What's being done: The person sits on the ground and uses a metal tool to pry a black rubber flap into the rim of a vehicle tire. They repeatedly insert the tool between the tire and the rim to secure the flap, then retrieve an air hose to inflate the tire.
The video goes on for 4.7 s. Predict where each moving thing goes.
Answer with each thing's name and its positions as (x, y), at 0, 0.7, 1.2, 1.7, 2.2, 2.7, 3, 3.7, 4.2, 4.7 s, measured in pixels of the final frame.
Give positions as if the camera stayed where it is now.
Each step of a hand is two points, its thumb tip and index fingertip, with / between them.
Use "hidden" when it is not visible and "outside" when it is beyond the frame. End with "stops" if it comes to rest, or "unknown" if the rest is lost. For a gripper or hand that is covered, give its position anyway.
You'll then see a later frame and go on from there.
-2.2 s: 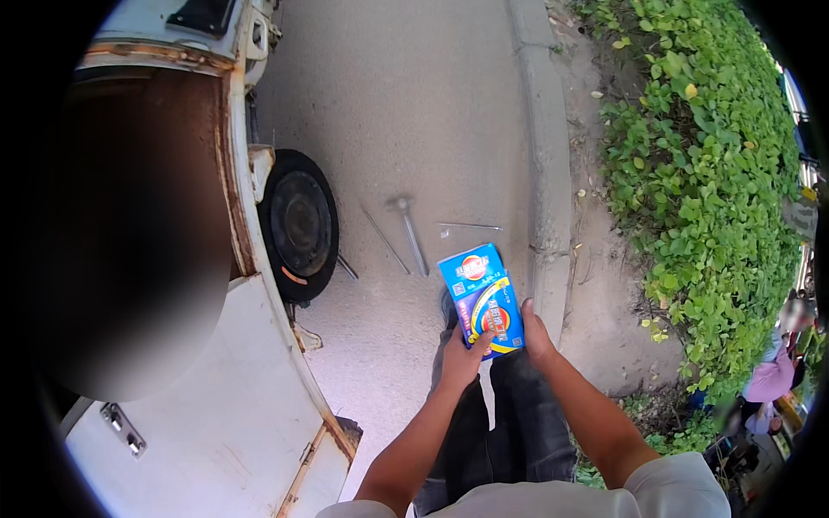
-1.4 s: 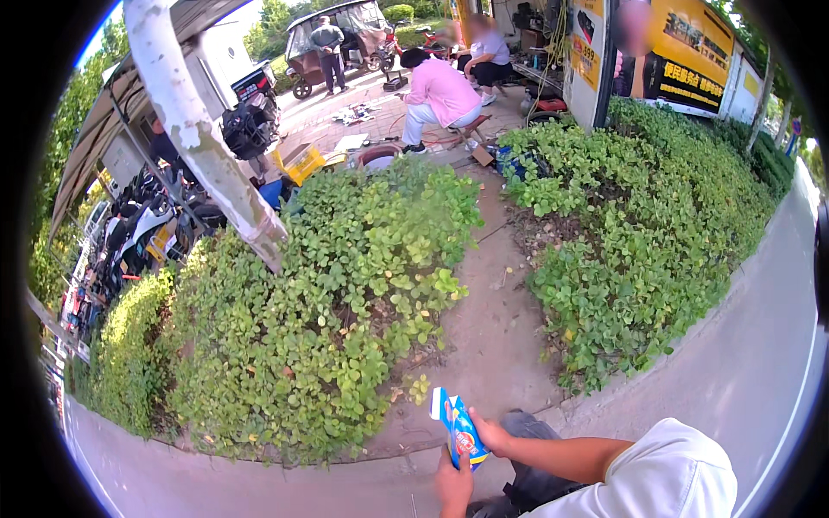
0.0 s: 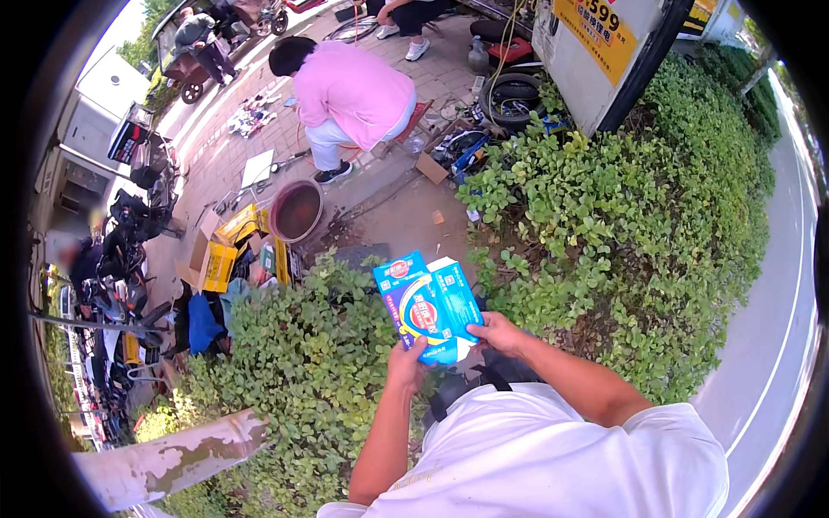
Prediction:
blue cardboard packaging: (429, 308) (551, 120) (551, 120) hidden hidden hidden hidden hidden hidden hidden
tire inflator gun with gauge: (293, 159) (293, 159) (293, 159) (293, 159) (293, 159) (295, 163) (277, 163) (178, 177) (155, 336) (319, 393)
orange air hose: hidden (289, 116) (289, 116) (289, 116) (289, 116) (301, 144) (280, 140) (228, 81) (219, 147) (195, 139)
left hand: (423, 337)/(426, 331) (339, 305)/(345, 312) (305, 235)/(313, 241) (288, 203)/(296, 209) (322, 178)/(331, 179) (294, 192)/(302, 190) (312, 193)/(319, 193) (160, 197)/(170, 193) (84, 308)/(91, 323) outside/(432, 494)
right hand: (468, 328)/(464, 328) (528, 176)/(532, 185) (338, 123)/(343, 128) (294, 154)/(299, 155) (323, 155)/(324, 151) (308, 163)/(310, 157) (288, 155)/(290, 153) (188, 153)/(187, 152) (240, 181)/(229, 178) (231, 188)/(237, 185)

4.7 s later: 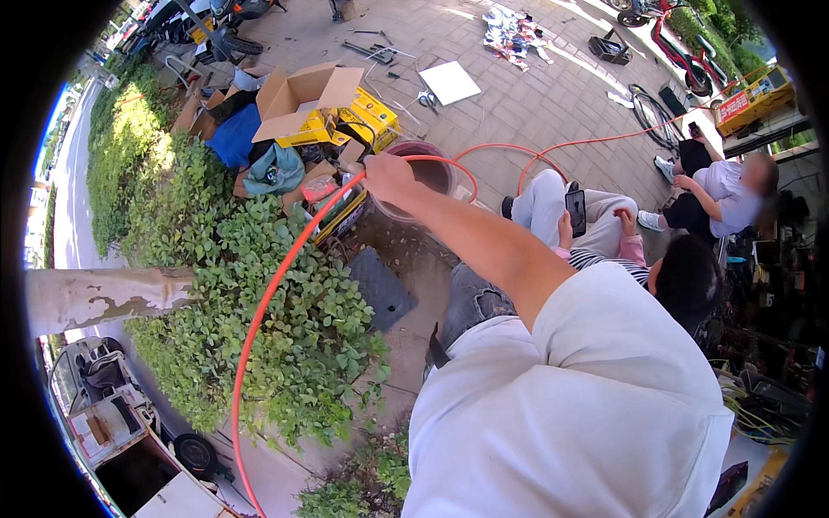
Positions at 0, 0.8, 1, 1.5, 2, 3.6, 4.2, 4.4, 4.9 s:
tire inflator gun with gauge: outside outside outside outside outside (207, 431) (221, 418) stops
orange air hose: (350, 184) (233, 483) (220, 493) (182, 506) (202, 509) (231, 462) (239, 446) stops
left hand: outside outside outside outside outside (204, 459)/(207, 458) (202, 421)/(202, 419) (195, 413)/(196, 411) (187, 421)/(189, 419)
right hand: (362, 176)/(375, 176) (289, 411)/(299, 400) (268, 439)/(278, 432) (236, 457)/(247, 457) (200, 498)/(195, 488) (204, 438)/(200, 428) (221, 420)/(219, 415) (209, 411)/(212, 407) (183, 420)/(185, 419)

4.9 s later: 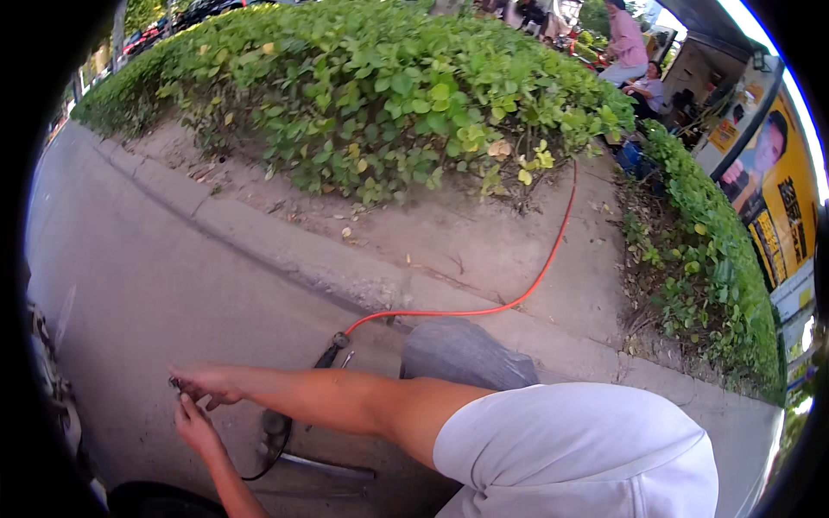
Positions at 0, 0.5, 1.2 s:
left hand: (183, 394)/(192, 395) (220, 482)/(226, 482) outside
right hand: (173, 370)/(175, 389) (199, 455)/(208, 487) (236, 516)/outside

